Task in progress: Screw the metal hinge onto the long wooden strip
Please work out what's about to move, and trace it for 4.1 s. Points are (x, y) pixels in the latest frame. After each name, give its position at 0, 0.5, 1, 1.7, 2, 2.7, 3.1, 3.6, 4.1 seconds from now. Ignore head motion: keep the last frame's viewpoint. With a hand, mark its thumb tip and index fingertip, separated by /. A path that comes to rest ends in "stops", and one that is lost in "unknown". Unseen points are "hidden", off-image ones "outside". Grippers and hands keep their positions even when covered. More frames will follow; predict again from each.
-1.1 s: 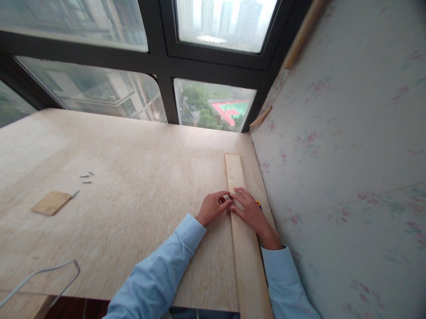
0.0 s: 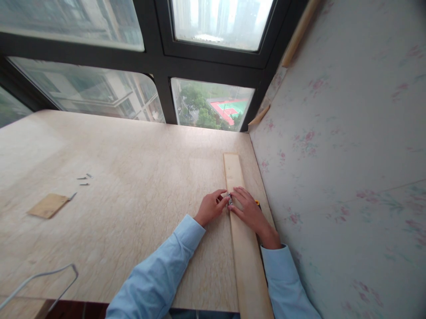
small metal screw: (73, 196) (73, 196) (73, 196) (74, 197) (74, 198) (90, 192) (154, 205) (230, 230) (236, 227)
left hand: (228, 198)/(228, 192) (226, 196)/(226, 193) (178, 201)/(180, 197) (70, 203)/(75, 200) (70, 199)/(77, 200) (91, 194)/(94, 195) (158, 214)/(163, 202) (229, 227)/(226, 224) (235, 225)/(235, 223)

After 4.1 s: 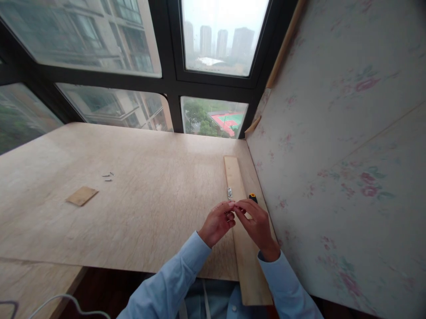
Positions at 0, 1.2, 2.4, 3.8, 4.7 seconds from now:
small metal screw: (234, 206) (232, 185) (229, 189) hidden hidden
left hand: (232, 204)/(233, 205) (248, 251)/(252, 233) (247, 249)/(252, 232) (227, 193)/(225, 190) (232, 192)/(227, 192)
right hand: (236, 208)/(232, 207) (234, 183)/(232, 182) (231, 187)/(229, 187) (227, 199)/(240, 177) (226, 200)/(237, 179)

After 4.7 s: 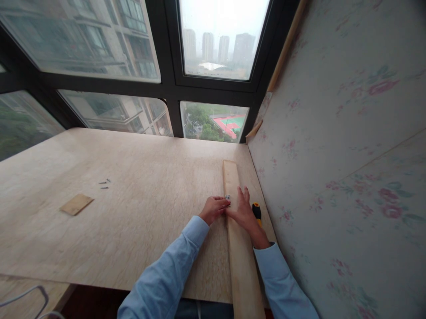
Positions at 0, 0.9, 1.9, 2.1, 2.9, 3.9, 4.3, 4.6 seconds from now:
yellow and black screwdriver: (258, 218) (259, 224) (251, 191) (246, 182) (241, 184) (236, 181) stops
left hand: (233, 201)/(228, 200) (231, 205)/(224, 204) (230, 208)/(225, 207) stops
right hand: (227, 209)/(238, 186) (250, 220)/(255, 204) (256, 185)/(258, 178) (251, 178)/(254, 170) (245, 183)/(249, 176) unknown

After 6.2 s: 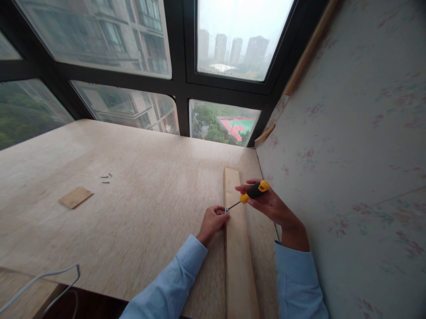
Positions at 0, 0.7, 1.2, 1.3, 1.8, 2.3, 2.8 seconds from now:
right hand: (249, 202)/(248, 184) (239, 201)/(247, 190) (239, 204)/(242, 196) (236, 203)/(241, 190) stops

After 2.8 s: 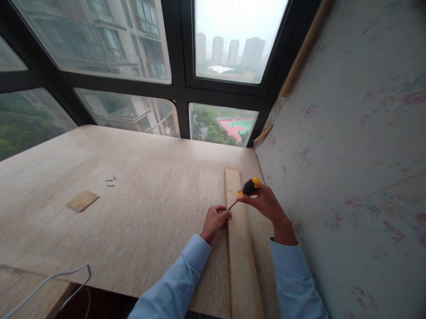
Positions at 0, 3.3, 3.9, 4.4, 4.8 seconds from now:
yellow and black screwdriver: (245, 191) (261, 217) stops
small metal screw: (111, 186) (204, 200) (232, 213) (230, 216) (230, 217)
right hand: (238, 198)/(241, 191) (215, 199)/(213, 197) (236, 214)/(232, 213) (231, 218)/(229, 217) (235, 217)/(230, 217)

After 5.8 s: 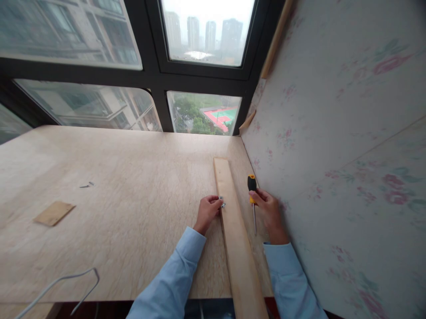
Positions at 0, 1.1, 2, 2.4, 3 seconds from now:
yellow and black screwdriver: (253, 198) (251, 190) (249, 187) (242, 188) (240, 191)
right hand: (252, 192)/(251, 189) (251, 192)/(250, 184) (249, 187)/(248, 183) (233, 194)/(243, 187) (233, 195)/(238, 187)

